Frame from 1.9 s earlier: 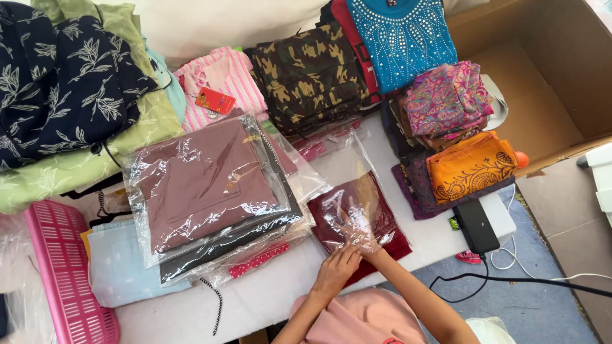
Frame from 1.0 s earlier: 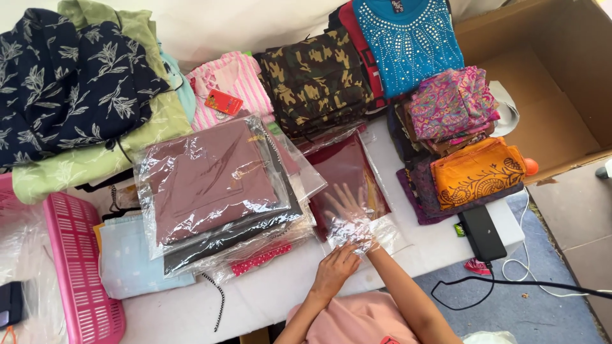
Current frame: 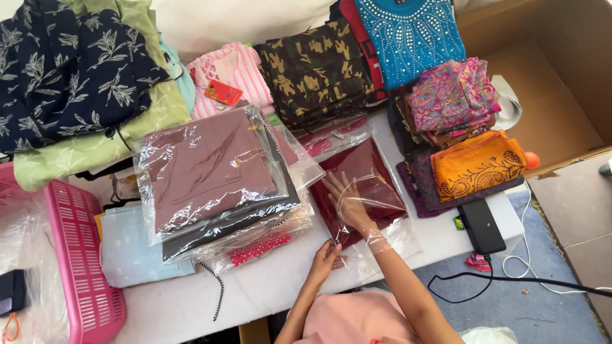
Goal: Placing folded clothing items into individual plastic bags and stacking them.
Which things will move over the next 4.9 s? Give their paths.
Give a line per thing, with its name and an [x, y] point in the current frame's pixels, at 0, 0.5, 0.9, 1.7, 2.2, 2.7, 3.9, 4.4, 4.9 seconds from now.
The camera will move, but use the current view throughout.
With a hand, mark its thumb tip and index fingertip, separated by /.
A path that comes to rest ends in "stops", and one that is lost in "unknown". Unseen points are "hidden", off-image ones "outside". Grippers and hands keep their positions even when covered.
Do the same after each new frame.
folded maroon garment: [356, 191] [356, 189] [356, 187] [354, 190] [351, 182] [347, 181] [369, 196] [354, 209] [350, 202]
clear plastic bag: [361, 206] [362, 204] [362, 203] [360, 205] [357, 200] [352, 198] [371, 200] [356, 212] [352, 206]
left hand: [339, 246]/[340, 240] [340, 245]/[343, 242] [339, 244]/[340, 240] [336, 246]/[336, 243] [328, 240]/[324, 236] [329, 243]/[326, 237] [323, 236]/[320, 244] [310, 263]/[315, 262] [355, 236]/[343, 210]
right hand: [328, 196]/[323, 177] [325, 203]/[313, 186] [317, 200]/[312, 186] [324, 200]/[326, 184] [344, 228]/[346, 203] [394, 202]/[404, 195] [434, 198]/[440, 195] [423, 241]/[415, 225] [359, 224]/[362, 199]

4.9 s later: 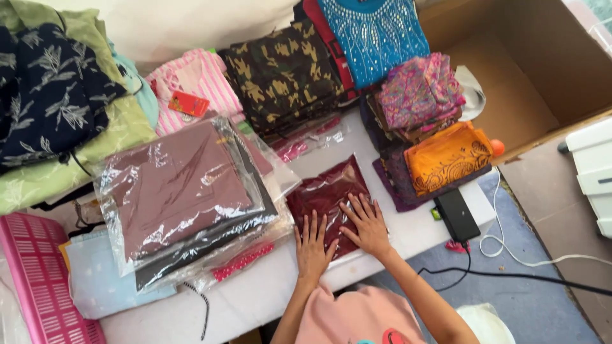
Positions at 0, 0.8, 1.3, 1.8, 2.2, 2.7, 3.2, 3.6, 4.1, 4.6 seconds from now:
folded maroon garment: [331, 205] [333, 213] [335, 215] [334, 211] [338, 207] [384, 175] [175, 172] [169, 178] stops
clear plastic bag: [333, 209] [335, 216] [336, 218] [336, 214] [340, 211] [385, 177] [178, 175] [171, 181] stops
left hand: [337, 240]/[324, 215] [341, 220]/[325, 196] [332, 207]/[312, 188] [306, 264]/[295, 256] [314, 250]/[312, 249] [354, 252]/[340, 231] [136, 242]/[117, 230] [82, 277]/[64, 264] [91, 309]/[95, 307] outside
right hand: [341, 228]/[342, 202] [335, 201]/[337, 178] [332, 199]/[335, 175] [379, 226]/[391, 215] [385, 214]/[389, 219] [448, 209]/[459, 207] [265, 174]/[272, 166] [311, 159]/[319, 137] [318, 166]/[322, 164] [324, 172]/[326, 171]

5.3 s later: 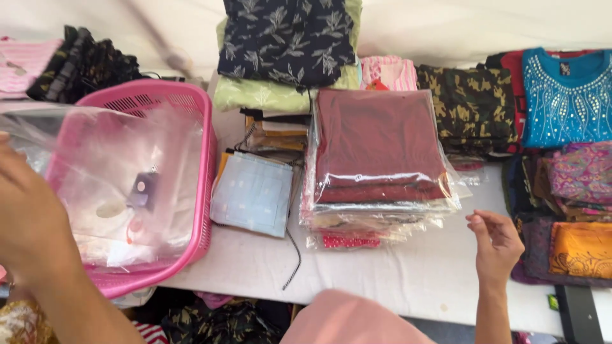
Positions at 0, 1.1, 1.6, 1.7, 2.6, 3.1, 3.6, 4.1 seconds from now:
clear plastic bag with round stickers: [100, 177] [389, 267] [408, 239] [419, 238] [412, 255] [449, 274] [438, 241] [442, 232]
left hand: [16, 171]/[29, 171] [462, 298]/[464, 288] [430, 274]/[454, 265] [433, 270]/[455, 259] [442, 280]/[426, 243] [454, 333]/[451, 322] [422, 262]/[425, 226] [439, 285]/[431, 257]
right hand: [478, 216]/[481, 211] [479, 269]/[475, 258] [460, 253]/[468, 230] [470, 247]/[476, 228] [440, 234]/[432, 227] [436, 289]/[440, 261] [434, 245]/[444, 220] [440, 241]/[449, 232]

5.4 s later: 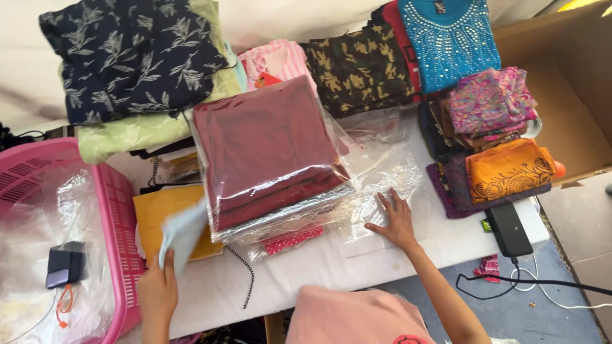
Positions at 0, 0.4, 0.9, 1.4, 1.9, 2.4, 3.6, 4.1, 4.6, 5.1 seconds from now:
clear plastic bag with round stickers: [375, 191] [377, 190] [378, 181] [380, 183] [380, 183] [380, 182] [392, 165] [419, 116] [399, 145] [388, 154]
folded light blue garment: [182, 234] [360, 303] [391, 241] [391, 225] [384, 223] [426, 221] [424, 233] [426, 236] [415, 253] [434, 239]
left hand: [166, 254]/[162, 255] [321, 315]/[328, 293] [386, 245]/[398, 236] [397, 184]/[404, 169] [377, 231]/[369, 226] [384, 237]/[384, 215] [390, 203]/[399, 202] [380, 228]/[383, 230] [390, 219]/[398, 200] [371, 218]/[375, 207]
right hand: [366, 227]/[380, 194] [398, 200]/[382, 207] [440, 188]/[404, 188] [399, 212]/[398, 207] [397, 216]/[403, 204] [423, 216]/[425, 211] [421, 235]/[412, 227] [442, 245]/[418, 212] [428, 253]/[405, 240] [439, 253]/[436, 237]

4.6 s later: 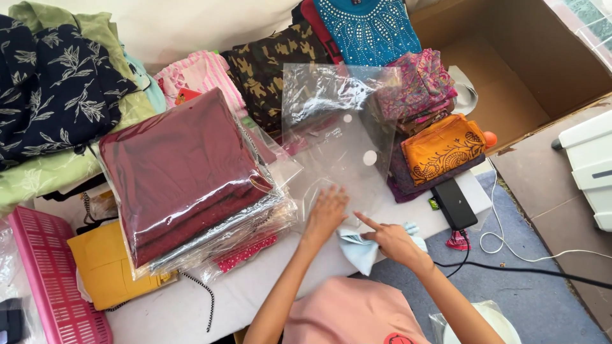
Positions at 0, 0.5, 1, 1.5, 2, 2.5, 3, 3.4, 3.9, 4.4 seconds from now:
clear plastic bag with round stickers: [337, 143] [335, 152] [344, 138] [328, 147] [332, 152] [329, 144] [337, 155] [330, 150] [340, 193] [339, 202]
folded light blue garment: [368, 247] [386, 230] [366, 231] [347, 203] [337, 200] [328, 197] [344, 215] [341, 196] [349, 233] [335, 199]
left hand: [344, 217]/[348, 196] [331, 218]/[334, 205] [359, 200]/[358, 190] [368, 235]/[376, 217] [366, 232]/[369, 213] [308, 231]/[293, 227] [314, 238]/[299, 225] [315, 231]/[314, 226] [339, 278]/[327, 258] [330, 285]/[325, 262]
right hand: [384, 243]/[361, 235] [395, 241]/[391, 225] [382, 244]/[380, 229] [350, 219]/[364, 200] [334, 212]/[332, 193] [334, 209]/[341, 186] [361, 229]/[362, 211] [325, 206]/[335, 182] [341, 252]/[342, 227] [330, 211]/[333, 198]

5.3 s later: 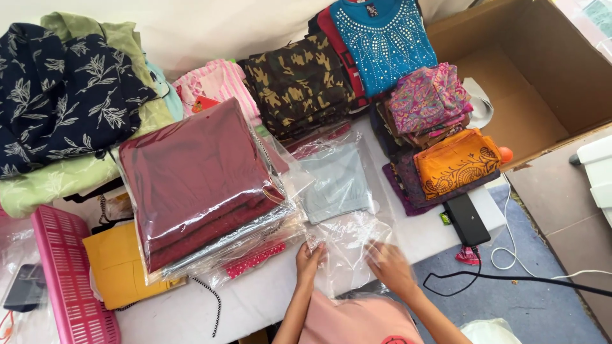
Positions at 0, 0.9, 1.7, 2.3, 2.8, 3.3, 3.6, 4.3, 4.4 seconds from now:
clear plastic bag with round stickers: [344, 210] [344, 213] [380, 226] [377, 198] [387, 193] [350, 226] [353, 229] [404, 205] [396, 188]
folded light blue garment: [335, 184] [336, 189] [373, 212] [373, 190] [382, 187] [344, 225] [346, 227] [404, 202] [395, 185]
left hand: [321, 245]/[316, 240] [313, 240]/[314, 237] [328, 239]/[324, 229] [321, 227]/[322, 217] [318, 212]/[319, 204] [312, 289]/[314, 277] [317, 264]/[305, 254] [364, 242]/[347, 232] [342, 239]/[313, 220]
right hand: [366, 260]/[366, 245] [392, 223]/[398, 215] [463, 212]/[465, 198] [449, 181]/[453, 163] [439, 179]/[446, 169] [421, 243]/[413, 240] [404, 237]/[405, 238] [451, 231]/[455, 211] [451, 210]/[461, 188]

